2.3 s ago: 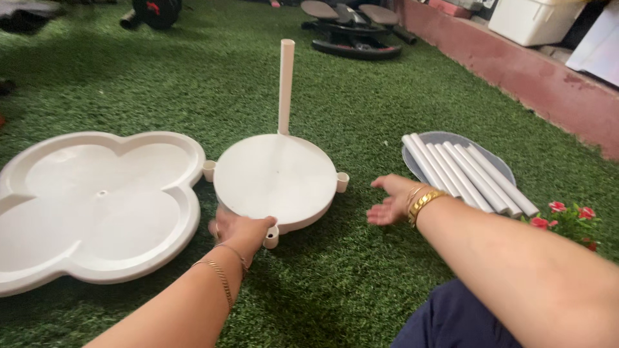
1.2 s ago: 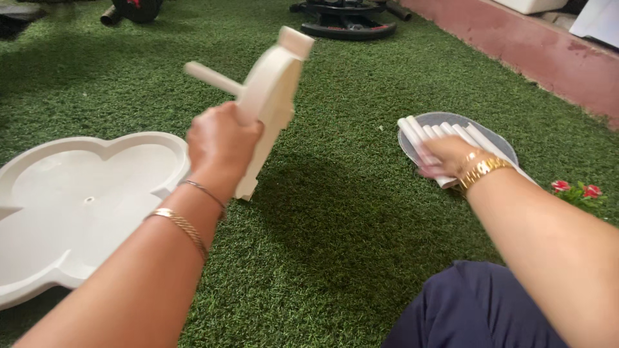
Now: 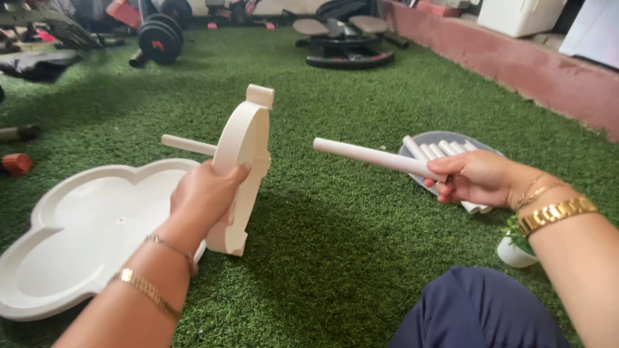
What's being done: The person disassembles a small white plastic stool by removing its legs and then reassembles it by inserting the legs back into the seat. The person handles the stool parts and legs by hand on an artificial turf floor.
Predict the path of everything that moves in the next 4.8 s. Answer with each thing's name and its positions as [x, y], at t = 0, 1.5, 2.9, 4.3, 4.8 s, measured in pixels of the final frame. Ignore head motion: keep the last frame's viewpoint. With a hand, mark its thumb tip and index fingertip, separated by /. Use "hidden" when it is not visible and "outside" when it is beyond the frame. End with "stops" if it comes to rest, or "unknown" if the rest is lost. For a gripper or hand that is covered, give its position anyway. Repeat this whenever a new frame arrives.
round white plastic stool seat: [242, 174] [206, 243] [210, 250] [227, 220] [202, 182]
white plastic tube leg: [379, 159] [318, 147] [317, 168] [305, 128] [261, 95]
left hand: [248, 168]/[231, 178] [225, 184]/[198, 135] [244, 204]/[202, 127] [249, 174]/[181, 121] [214, 164]/[176, 150]
right hand: [432, 163]/[424, 174] [377, 165]/[363, 147] [305, 187]/[322, 183] [304, 147]/[320, 143] [419, 138]/[433, 136]

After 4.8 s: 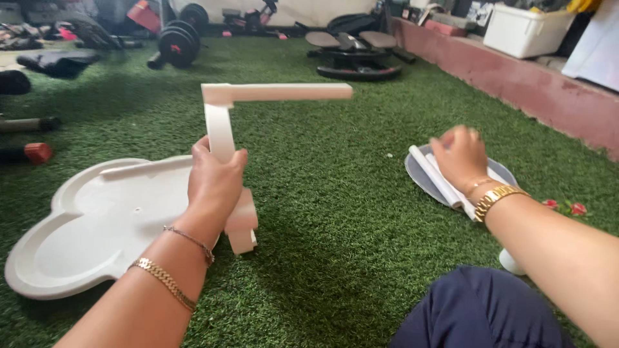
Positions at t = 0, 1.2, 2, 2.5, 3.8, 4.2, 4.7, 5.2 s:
round white plastic stool seat: [228, 169] [236, 166] [244, 186] [248, 187] [249, 186] [250, 191] [253, 186] [252, 186]
white plastic tube leg: [288, 92] [300, 94] [309, 103] [317, 109] [320, 103] [323, 111] [326, 110] [320, 103]
white plastic tube leg: [432, 176] [395, 189] [339, 196] [339, 201] [323, 197] [330, 189] [335, 195] [339, 191]
left hand: [242, 152]/[207, 138] [245, 160]/[241, 158] [245, 164]/[246, 156] [249, 171]/[248, 161] [251, 171]/[250, 163] [247, 169]/[241, 164] [254, 166]/[253, 159] [251, 171]/[252, 162]
right hand: [430, 142]/[444, 141] [453, 183]/[436, 192] [418, 187]/[400, 195] [411, 195]/[393, 194] [343, 188]/[361, 200] [335, 170]/[383, 189] [333, 204]/[368, 204] [325, 212]/[332, 201]

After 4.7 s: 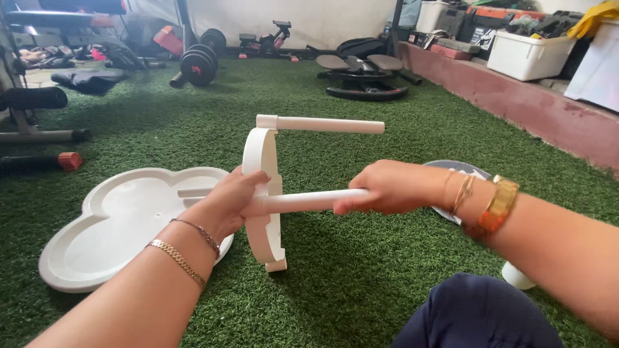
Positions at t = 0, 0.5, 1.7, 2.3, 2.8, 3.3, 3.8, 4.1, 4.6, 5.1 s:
round white plastic stool seat: [263, 193] [262, 193] [270, 197] [270, 194] [264, 169] [276, 198] [296, 202] [297, 194] [300, 187] [300, 182]
white plastic tube leg: [331, 125] [326, 119] [341, 130] [347, 132] [346, 164] [358, 190] [364, 205] [350, 183] [343, 184] [345, 177]
white plastic tube leg: [339, 200] [342, 197] [346, 202] [341, 183] [374, 141] [361, 112] [357, 137] [332, 123] [341, 124] [343, 119]
white plastic tube leg: hidden hidden hidden hidden hidden [448, 200] [448, 200] [448, 200] [448, 200] [430, 173]
left hand: [265, 174]/[264, 168] [262, 179]/[262, 171] [280, 173]/[280, 168] [265, 158]/[269, 161] [269, 176]/[253, 161] [275, 138]/[260, 159] [311, 164]/[299, 154] [305, 195]/[300, 141] [303, 178]/[308, 161] [316, 185]/[309, 169]
right hand: [336, 209]/[369, 210] [329, 217]/[336, 207] [332, 216]/[347, 215] [338, 199]/[339, 199] [353, 140]/[359, 156] [269, 224]/[276, 199] [295, 208]/[288, 190] [312, 212]/[298, 188] [460, 204]/[462, 204] [443, 211]/[448, 208]

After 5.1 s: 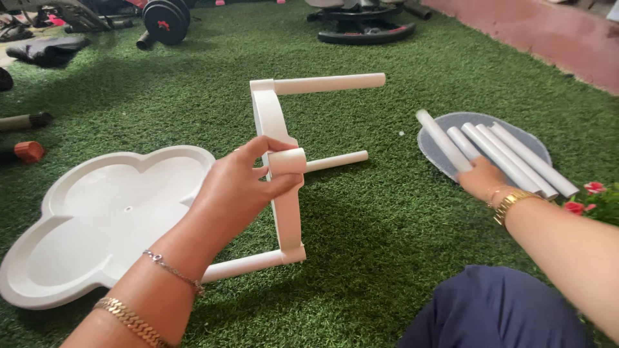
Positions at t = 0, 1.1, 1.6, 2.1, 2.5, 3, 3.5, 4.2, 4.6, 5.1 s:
round white plastic stool seat: [280, 172] [262, 200] [264, 202] [262, 203] [265, 201] [258, 204] [257, 202] [256, 202] [257, 202] [262, 204]
white plastic tube leg: [337, 160] [297, 195] [301, 196] [290, 198] [289, 201] [322, 196] [325, 195] [318, 191] [314, 194] [324, 196]
white plastic tube leg: [329, 83] [321, 98] [321, 102] [316, 101] [318, 101] [320, 101] [322, 102] [319, 100] [318, 98] [328, 106]
white plastic tube leg: [446, 144] [363, 216] [367, 206] [361, 194] [364, 173] [295, 250] [308, 230] [306, 242] [344, 197] [328, 245]
left hand: [299, 175]/[290, 152] [271, 190]/[263, 163] [275, 191]/[265, 163] [272, 189]/[268, 161] [272, 182]/[263, 157] [261, 185]/[259, 157] [258, 183]/[260, 157] [252, 184]/[260, 162] [256, 181]/[256, 155] [257, 181]/[263, 157]
right hand: [456, 179]/[462, 174] [329, 154]/[327, 157] [331, 155]/[329, 147] [311, 153]/[305, 157] [300, 182]/[304, 194] [327, 185]/[365, 173] [316, 170]/[353, 160] [307, 154]/[360, 177] [304, 179]/[332, 154] [290, 169]/[345, 180]

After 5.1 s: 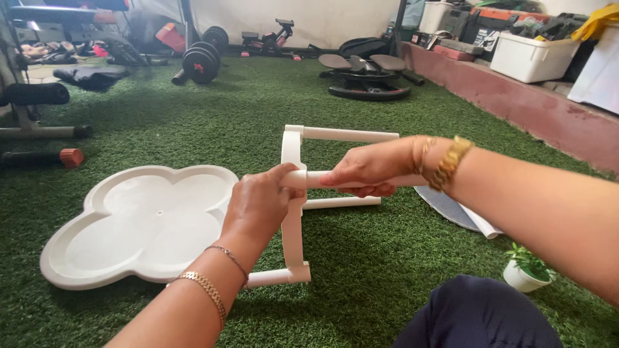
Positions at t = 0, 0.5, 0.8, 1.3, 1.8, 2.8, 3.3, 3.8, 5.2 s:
round white plastic stool seat: [293, 205] [292, 202] [291, 207] [295, 207] [294, 161] [311, 196] [296, 171] [289, 174] [275, 191]
white plastic tube leg: [341, 202] [336, 201] [342, 203] [343, 204] [341, 216] [369, 277] [348, 236] [344, 243] [329, 268]
white plastic tube leg: [350, 135] [348, 131] [348, 135] [349, 136] [358, 132] [372, 200] [343, 181] [346, 182] [330, 202]
white plastic tube leg: [372, 179] [378, 171] [365, 178] [358, 179] [364, 100] [390, 144] [352, 120] [354, 127] [346, 136]
white plastic tube leg: [510, 201] [510, 201] [510, 201] [510, 201] [510, 201] [510, 201] [508, 195] [510, 177] [342, 201]
left hand: [292, 186]/[297, 170] [295, 188]/[297, 169] [297, 187]/[298, 171] [306, 198]/[282, 163] [298, 203]/[276, 163] [318, 215]/[327, 180] [293, 146]/[303, 128] [292, 192]/[281, 136] [271, 185]/[270, 164]
right hand: [320, 177]/[360, 188] [324, 185]/[345, 176] [317, 186]/[342, 189] [323, 180]/[353, 195] [334, 108]/[358, 117] [486, 182]/[492, 185] [519, 218]/[533, 222] [518, 197]/[526, 193] [376, 213]/[370, 199]

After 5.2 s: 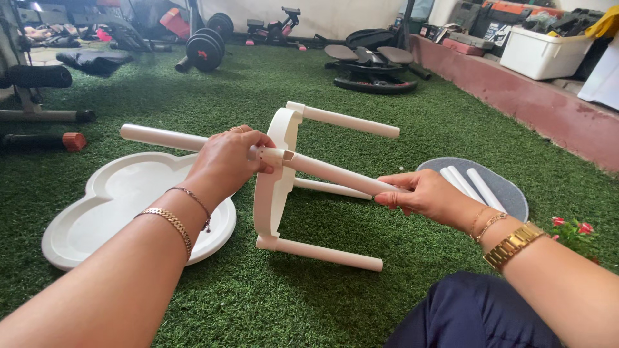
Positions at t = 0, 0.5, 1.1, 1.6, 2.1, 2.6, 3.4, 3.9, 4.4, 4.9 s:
round white plastic stool seat: [277, 176] [275, 175] [279, 175] [277, 176] [280, 175] [283, 177] [283, 130] [294, 135] [310, 145] [332, 139]
white plastic tube leg: [329, 255] [328, 254] [330, 252] [331, 253] [333, 252] [333, 255] [307, 216] [252, 195] [267, 190] [304, 183]
white plastic tube leg: [333, 189] [332, 188] [333, 186] [331, 185] [334, 185] [333, 188] [334, 185] [336, 184] [340, 200] [373, 210]
white plastic tube leg: [351, 122] [350, 124] [353, 121] [350, 122] [352, 120] [352, 123] [286, 193] [240, 241] [241, 221] [257, 188]
white plastic tube leg: [348, 179] [347, 176] [348, 174] [346, 174] [347, 173] [339, 173] [380, 145] [365, 211] [358, 233] [350, 232]
left hand: [274, 169]/[273, 148] [271, 170]/[274, 153] [273, 169]/[277, 151] [271, 172]/[278, 153] [279, 171]/[284, 152] [282, 171]/[287, 153] [226, 192]/[216, 200] [232, 137]/[245, 151] [256, 136]/[256, 153] [265, 112]/[241, 118]
right hand: [379, 201]/[374, 187] [381, 192]/[373, 182] [376, 193]/[373, 172] [373, 191]/[366, 177] [374, 192]/[364, 180] [287, 136]/[300, 151] [328, 84]/[323, 90] [372, 108]/[356, 120] [387, 144]/[373, 147] [389, 159]/[379, 156]

